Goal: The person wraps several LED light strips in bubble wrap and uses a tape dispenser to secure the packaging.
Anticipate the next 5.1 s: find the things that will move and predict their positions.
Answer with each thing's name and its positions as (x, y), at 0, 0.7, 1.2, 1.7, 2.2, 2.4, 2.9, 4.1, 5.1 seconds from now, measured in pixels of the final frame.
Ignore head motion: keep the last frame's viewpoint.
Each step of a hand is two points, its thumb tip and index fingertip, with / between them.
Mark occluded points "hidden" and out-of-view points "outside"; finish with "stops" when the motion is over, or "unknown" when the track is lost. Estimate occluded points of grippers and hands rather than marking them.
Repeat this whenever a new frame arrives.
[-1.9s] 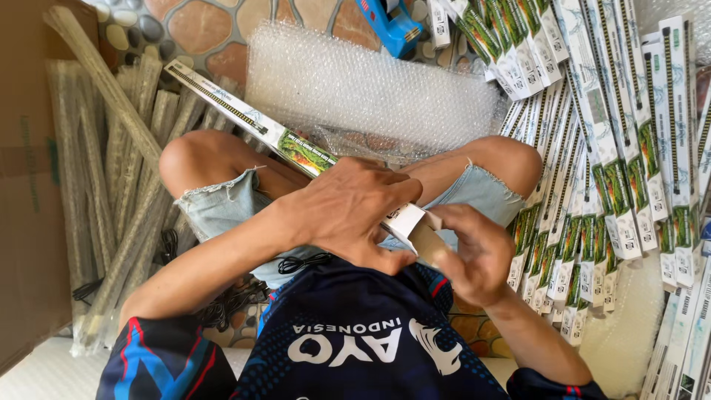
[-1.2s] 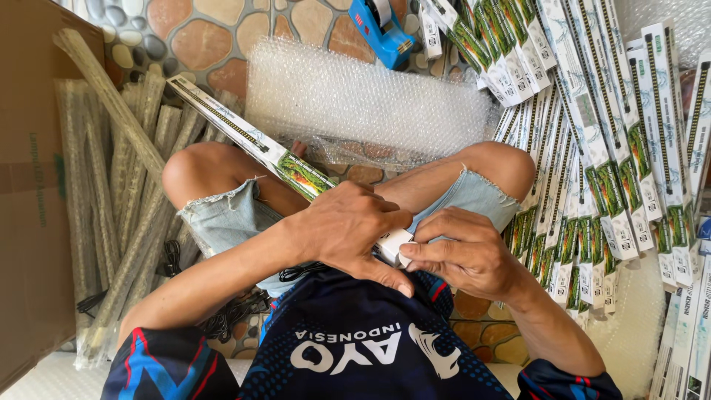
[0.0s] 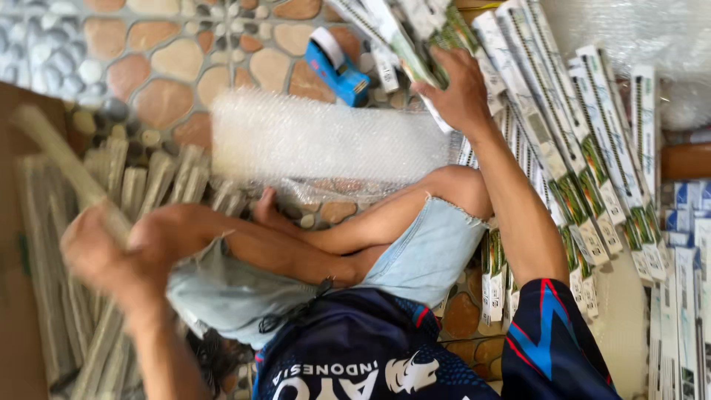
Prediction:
long white and green LED box: (394, 44) (409, 64) stops
long white and green LED box: hidden (562, 100) (268, 158) (244, 192) (245, 164) (215, 157) (228, 134) (163, 120) (157, 139)
bubble-wrapped LED tube with cord: (83, 183) (93, 242) (132, 246) (340, 178) (432, 163) (456, 151) (478, 148) (415, 220) (353, 217)
left hand: (140, 225)/(104, 211) (126, 282)/(132, 292) (173, 277)/(184, 240) (392, 267)/(390, 220) (361, 206)/(371, 197) (349, 221)/(360, 177) (335, 155)/(365, 167) (306, 111)/(312, 103) (355, 227)/(359, 201)
right hand: (415, 90)/(434, 52) (560, 218)/(582, 226) (335, 210)/(338, 194) (383, 293)/(383, 262) (481, 301)/(494, 280) (485, 292)/(496, 271) (495, 299)/(504, 278) (516, 312)/(499, 308) (441, 270)/(446, 248)

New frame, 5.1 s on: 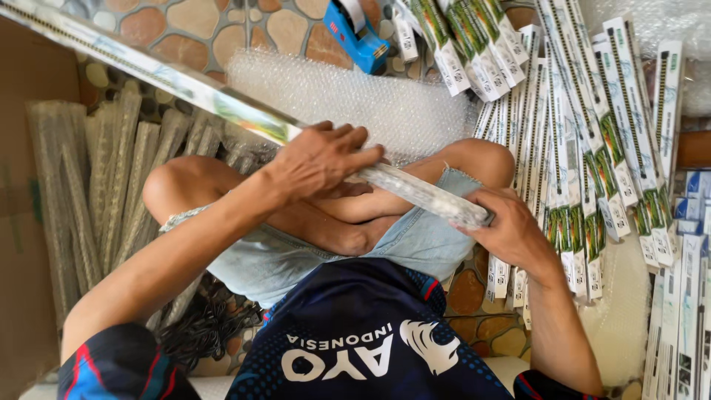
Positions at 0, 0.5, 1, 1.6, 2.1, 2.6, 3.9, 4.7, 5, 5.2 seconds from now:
long white and green LED box: (178, 83) (184, 74) (216, 103) (186, 118) (188, 142) (187, 163) (211, 134) (230, 125) (263, 128) (263, 139)
bubble-wrapped LED tube with cord: (372, 174) (385, 157) (424, 196) (402, 198) (397, 204) (395, 212) (407, 224) (410, 233) (409, 234) (400, 235)
left hand: (371, 189)/(377, 161) (340, 155)/(342, 135) (383, 189)/(391, 183) (358, 190)/(364, 181) (369, 211)/(364, 198) (363, 215)/(359, 203) (377, 210)/(374, 210) (382, 217)/(386, 210) (379, 212)/(384, 207) (376, 229)/(381, 213)
right hand: (456, 235)/(462, 214) (490, 259)/(483, 256) (421, 219)/(451, 194) (416, 224)/(428, 208) (407, 213)/(418, 214) (410, 206)/(409, 208) (404, 250)/(416, 229) (400, 249)/(416, 229) (431, 259)/(418, 226) (422, 256)/(407, 232)

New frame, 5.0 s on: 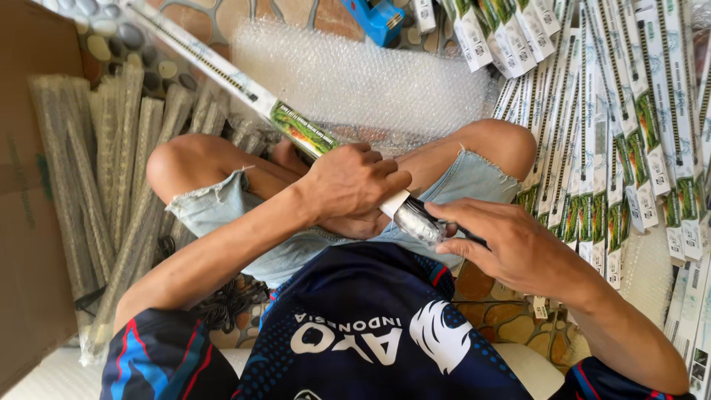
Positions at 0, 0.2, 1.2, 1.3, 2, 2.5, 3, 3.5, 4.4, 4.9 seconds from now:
long white and green LED box: (264, 106) (263, 119) (270, 135) (272, 138) (275, 153) (286, 181) (248, 299) (253, 207) outside outside
bubble-wrapped LED tube with cord: (418, 222) (409, 223) (427, 211) (416, 220) hidden hidden hidden hidden hidden hidden
left hand: (387, 198)/(393, 193) (383, 216)/(389, 198) (386, 210)/(396, 192) (390, 211)/(397, 193) (395, 234)/(400, 219) (401, 243)/(403, 220) (413, 277)/(399, 231) (411, 306)/(387, 240) (350, 174)/(354, 154) (154, 169)/(150, 162)
right hand: (441, 250)/(428, 214) (431, 245)/(416, 220) (434, 231)/(430, 208) (431, 237)/(422, 217) (420, 231)/(432, 240) (413, 228)/(424, 198) (393, 289)/(410, 250) (405, 270)/(402, 258) (458, 12)/outside (592, 138)/(650, 131)

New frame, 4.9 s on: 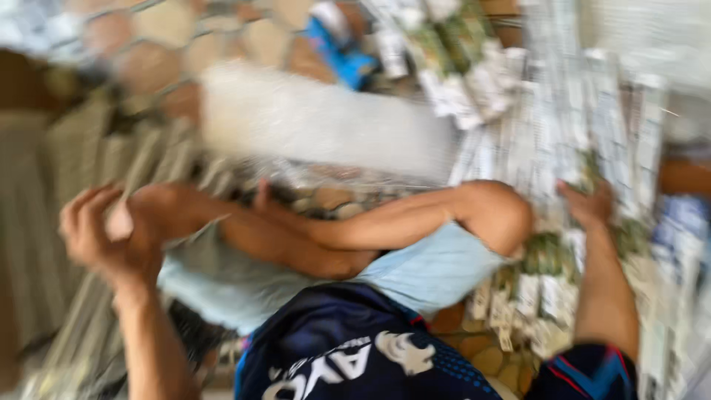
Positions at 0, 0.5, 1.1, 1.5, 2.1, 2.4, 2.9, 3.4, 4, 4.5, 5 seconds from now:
long white and green LED box: (561, 100) (442, 100) (194, 215) (254, 172) (243, 141) (243, 120) (186, 75) (202, 88) (210, 126) (226, 139) (192, 160)
long white and green LED box: (544, 100) (409, 65) (250, 106) stops
bubble-wrapped LED tube with cord: hidden (99, 230) (41, 244) (445, 196) (475, 179) (482, 188) (428, 179) (462, 254) (393, 214) (400, 217) (390, 234)
left hand: (128, 203)/(125, 196) (138, 244)/(109, 246) outside/(36, 242) (371, 270)/(383, 233) (364, 202)/(372, 177) (362, 150)/(388, 163) (335, 68)/(325, 33) (325, 142)/(343, 148) (363, 224)/(373, 187) (354, 207)/(370, 194) (379, 246)/(386, 215)
right hand: (560, 189)/(612, 186) (440, 180)/(466, 144) (268, 355)/(249, 267) (468, 335)/(477, 315) (509, 327)/(526, 292) (530, 336)/(531, 298) (504, 326)/(501, 294) (574, 354)/(561, 326) (441, 281)/(450, 240) (520, 273)/(513, 260) (401, 252)/(410, 210)

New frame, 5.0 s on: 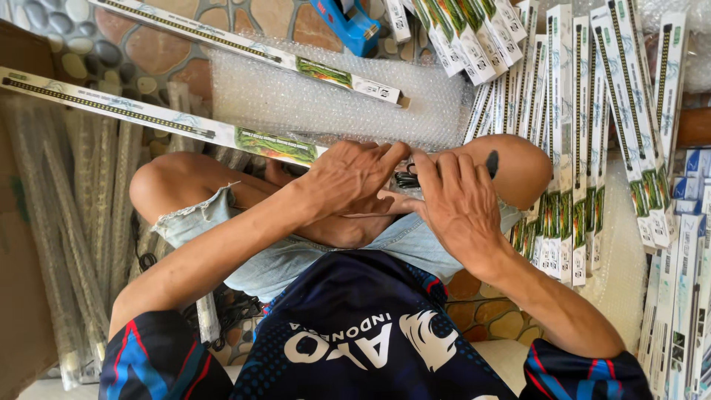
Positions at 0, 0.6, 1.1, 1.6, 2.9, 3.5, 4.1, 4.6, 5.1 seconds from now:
long white and green LED box: (200, 128) (213, 151) (198, 163) (185, 172) (216, 126) (225, 128) (227, 120) (240, 123) (248, 139)
bubble-wrapped LED tube with cord: (402, 187) (398, 198) (408, 205) hidden (393, 202) (414, 223) (410, 205) (393, 212) (397, 193)
left hand: (392, 202)/(397, 168) (384, 214)/(402, 166) (387, 224)/(366, 200) (379, 220)/(370, 208) (378, 187)/(375, 185) (377, 202)/(378, 191) (387, 188)/(388, 180) (374, 191)/(374, 187) (380, 205)/(381, 184)
right hand: (415, 206)/(421, 158) (429, 203)/(422, 196) (421, 224)/(418, 206) (410, 227)/(409, 215) (389, 202)/(400, 212) (382, 215)/(383, 211) (405, 226)/(414, 170) (406, 224)/(409, 219) (389, 201)/(402, 186)

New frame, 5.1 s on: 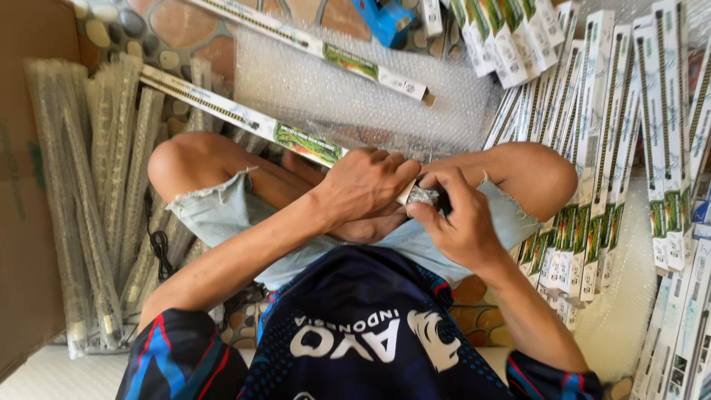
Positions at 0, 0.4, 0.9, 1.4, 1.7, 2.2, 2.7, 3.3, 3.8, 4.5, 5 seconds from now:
long white and green LED box: (272, 130) (271, 143) (278, 136) (277, 139) (277, 143) (275, 143) (273, 146) (281, 137) outside outside outside
long white and green LED box: (302, 42) (302, 42) (302, 42) (302, 42) (302, 42) (302, 42) (302, 42) (302, 42) (302, 42) (229, 32) (175, 79)
bubble-wrapped LED tube with cord: (421, 198) (413, 219) hidden hidden hidden hidden hidden hidden hidden hidden hidden
bubble-wrapped LED tube with cord: hidden hidden hidden hidden hidden hidden hidden hidden (209, 154) (178, 192) outside
left hand: (398, 208)/(403, 186) (394, 229)/(398, 205) (398, 223)/(396, 207) (406, 227)/(411, 207) (402, 238)/(405, 214) (416, 243)/(402, 216) (412, 283)/(392, 228) (444, 285)/(420, 266) (369, 185)/(376, 173) (201, 215)/(193, 209) (65, 254)/(55, 230)
right hand: (412, 206)/(426, 191) (409, 225)/(418, 211) (405, 208)/(409, 179) (426, 213)/(431, 229) (420, 208)/(427, 215) (414, 252)/(422, 223) (408, 250)/(403, 235) (430, 195)/(384, 186) (490, 19)/outside (395, 103)/(405, 77) (335, 153)/(342, 119)

